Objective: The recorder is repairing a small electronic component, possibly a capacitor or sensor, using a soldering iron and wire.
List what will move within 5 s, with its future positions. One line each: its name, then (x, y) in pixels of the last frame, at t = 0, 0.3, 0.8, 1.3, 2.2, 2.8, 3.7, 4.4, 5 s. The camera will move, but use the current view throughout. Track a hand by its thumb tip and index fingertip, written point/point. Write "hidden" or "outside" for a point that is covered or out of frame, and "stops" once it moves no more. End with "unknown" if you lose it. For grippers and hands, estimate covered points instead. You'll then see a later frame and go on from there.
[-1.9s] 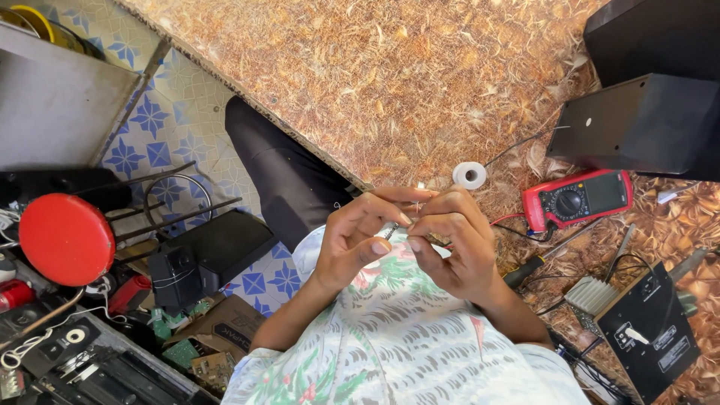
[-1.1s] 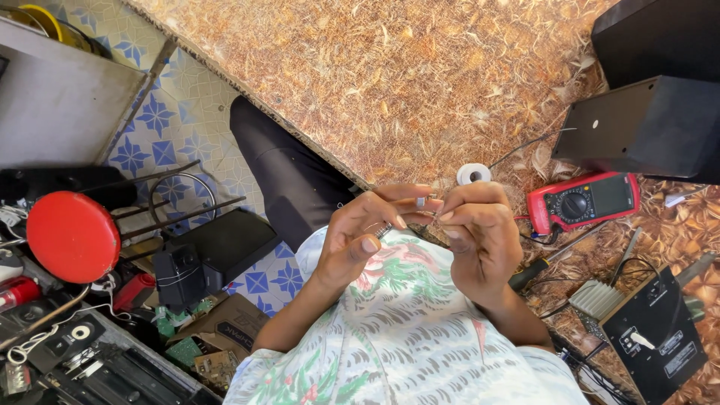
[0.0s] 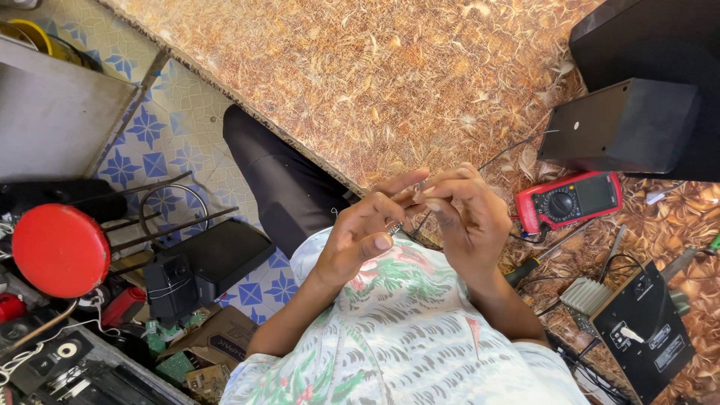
small dark component with metal pins: (395, 228) (393, 227) (391, 228) (396, 230) (399, 234) (388, 216) stops
left hand: (383, 239)/(403, 225) (383, 239)/(405, 226) (383, 240)/(405, 225) (387, 240)/(406, 228) (392, 243)/(409, 234) (379, 225)/(397, 215) stops
right hand: (422, 203)/(431, 197) (451, 187)/(454, 182) (454, 189)/(454, 182) (447, 189)/(448, 182) (462, 160)/(467, 159) (449, 200)/(453, 195) (418, 206)/(424, 200) (447, 200)/(448, 191) (466, 192)/(463, 185)

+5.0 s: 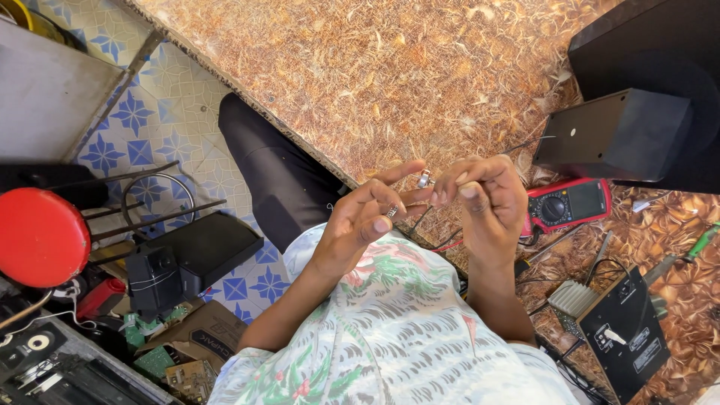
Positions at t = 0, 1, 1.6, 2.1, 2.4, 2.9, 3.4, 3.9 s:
silver potentiometer body with shaft: (424, 180) hidden (437, 201) (433, 203) (432, 200) (431, 196) (430, 193) (442, 201)
small dark component with metal pins: (391, 211) hidden (413, 235) (406, 229) (405, 224) (413, 230) (424, 228) (426, 221)
left hand: (384, 222)/(400, 214) (410, 243)/(413, 229) (408, 245)/(415, 235) (399, 238)/(412, 228) (398, 232)/(413, 222) (407, 240)/(418, 229) (423, 243)/(426, 221) (422, 234)/(427, 217)
right hand: (470, 189)/(467, 182) (436, 187)/(437, 183) (487, 180)/(486, 176) (443, 206)/(448, 198) (432, 212)/(443, 203) (459, 230)/(469, 216) (459, 222)/(470, 216) (468, 220)/(469, 209)

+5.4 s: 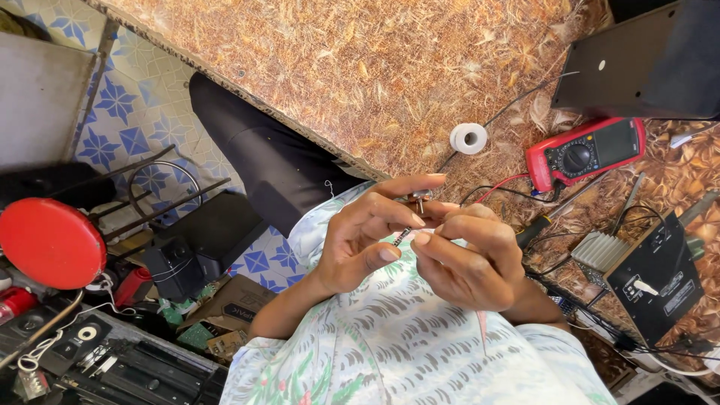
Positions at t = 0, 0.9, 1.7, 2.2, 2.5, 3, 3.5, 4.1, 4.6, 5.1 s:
silver potentiometer body with shaft: (419, 198) (398, 187) (390, 175) (388, 173) (383, 167) (379, 168) (390, 172) (399, 168) (409, 175) (394, 191)
small dark component with metal pins: (403, 235) (396, 213) (407, 190) (430, 173) (411, 184) (389, 194) (389, 190) (393, 186) (378, 149) (388, 135)
left hand: (392, 249)/(416, 223) (384, 217)/(411, 206) (385, 210)/(382, 181) (399, 210)/(386, 210) (402, 208)/(393, 187) (398, 209)/(382, 184) (391, 208)/(381, 178) (395, 200)/(390, 171) (380, 162)/(378, 141) (390, 150)/(383, 125)
right hand: (411, 230)/(425, 232) (392, 228)/(405, 223) (411, 202)/(421, 191) (433, 183)/(446, 174) (416, 194)/(428, 184) (391, 206)/(403, 191) (401, 189)/(411, 163) (416, 177)/(418, 165) (445, 189)/(434, 186) (436, 199)/(423, 194)

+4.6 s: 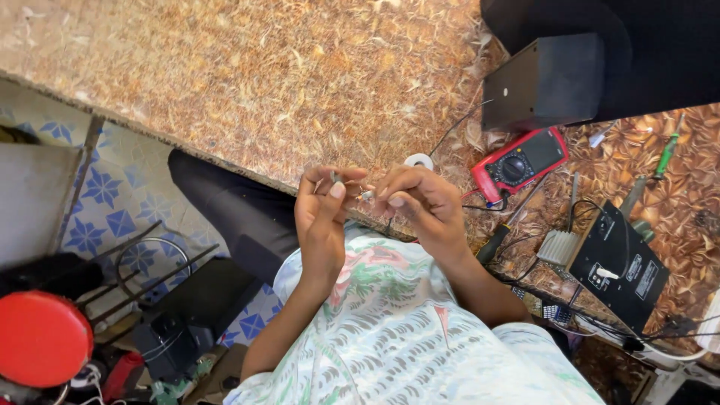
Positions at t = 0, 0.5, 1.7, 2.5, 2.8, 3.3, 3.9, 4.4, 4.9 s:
silver potentiometer body with shaft: (367, 196) (356, 211) (361, 214) (373, 203) (351, 198) (364, 200) (356, 204) (356, 203) (355, 196)
small dark component with metal pins: (336, 178) (343, 166) (345, 170) (354, 173) (328, 171) (342, 173) (333, 176) (333, 174) (330, 171)
left hand: (339, 188)/(336, 172) (346, 177)/(338, 159) (350, 177)/(345, 169) (364, 172)/(364, 169) (336, 167)/(338, 168) (353, 171)/(350, 170) (344, 174)/(342, 174) (342, 172)/(342, 172) (341, 167)/(341, 168)
right hand: (393, 199)/(385, 199) (388, 210)/(379, 208) (382, 204)/(378, 198) (388, 199)/(385, 194) (392, 197)/(390, 191) (369, 237)/(363, 235) (375, 203)/(373, 197) (369, 208)/(374, 185) (370, 210)/(366, 202)

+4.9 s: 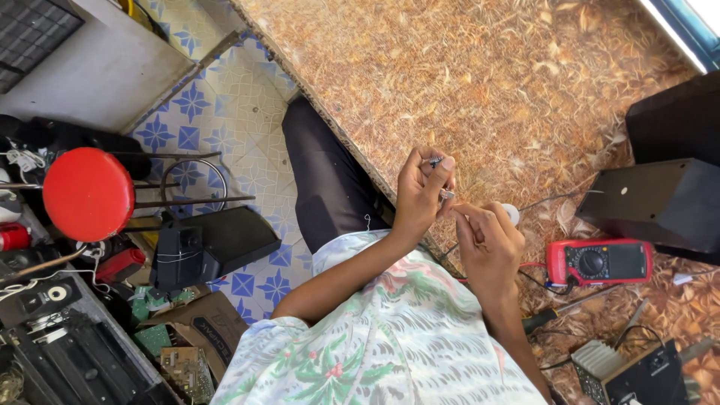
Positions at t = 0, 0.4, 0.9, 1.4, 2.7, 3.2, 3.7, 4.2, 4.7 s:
silver potentiometer body with shaft: (446, 195) (444, 201) (438, 193) (442, 202) (446, 201) (427, 179) (432, 190) (437, 200) (442, 211)
small dark component with metal pins: (434, 161) (437, 166) (429, 158) (437, 167) (445, 170) (417, 149) (453, 187) (449, 176) (451, 178)
left hand: (449, 162)/(444, 164) (451, 166)/(444, 164) (443, 159)/(437, 157) (451, 170)/(445, 167) (458, 174)/(451, 171) (432, 149)/(425, 150) (463, 194)/(458, 186) (461, 180)/(454, 177) (464, 186)/(459, 182)
right hand: (458, 213)/(461, 205) (450, 210)/(453, 201) (456, 213)/(457, 206) (480, 186)/(486, 181) (475, 221)/(481, 218) (475, 235)/(476, 228) (519, 187)/(523, 185) (505, 223)/(511, 217) (548, 183)/(554, 184)

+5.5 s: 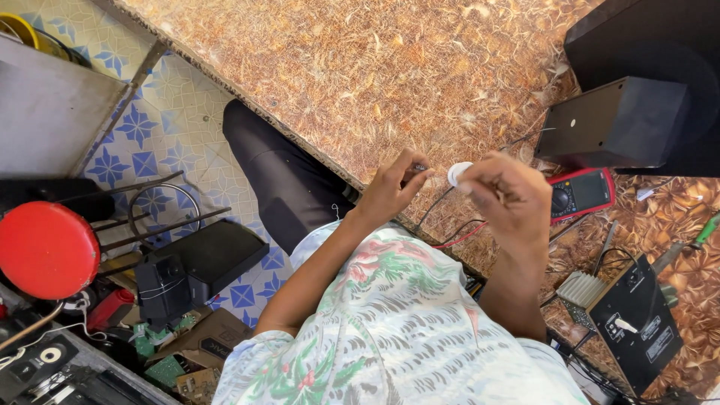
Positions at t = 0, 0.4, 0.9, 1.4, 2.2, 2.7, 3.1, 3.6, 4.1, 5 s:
silver potentiometer body with shaft: (388, 173) (380, 164) (379, 161) (378, 158) hidden hidden hidden hidden (433, 183) hidden
small dark component with metal pins: (419, 168) (368, 135) (390, 139) (366, 133) (376, 130) (385, 136) (397, 168) (397, 175) stops
left hand: (427, 171)/(420, 163) (383, 135)/(381, 136) (401, 139)/(396, 140) (380, 133)/(376, 135) (384, 131)/(379, 132) (392, 142)/(386, 140) (404, 169)/(408, 166) (406, 178)/(411, 175) (404, 172)/(406, 172) (403, 173)/(405, 174)
right hand: (457, 194)/(460, 189) (504, 161)/(507, 154) (439, 233)/(440, 225) (505, 195)/(506, 185) (512, 221)/(512, 215) (485, 192)/(484, 189) (453, 181)/(460, 176) (442, 175)/(449, 174) (447, 172)/(451, 167) (457, 166)/(459, 157)

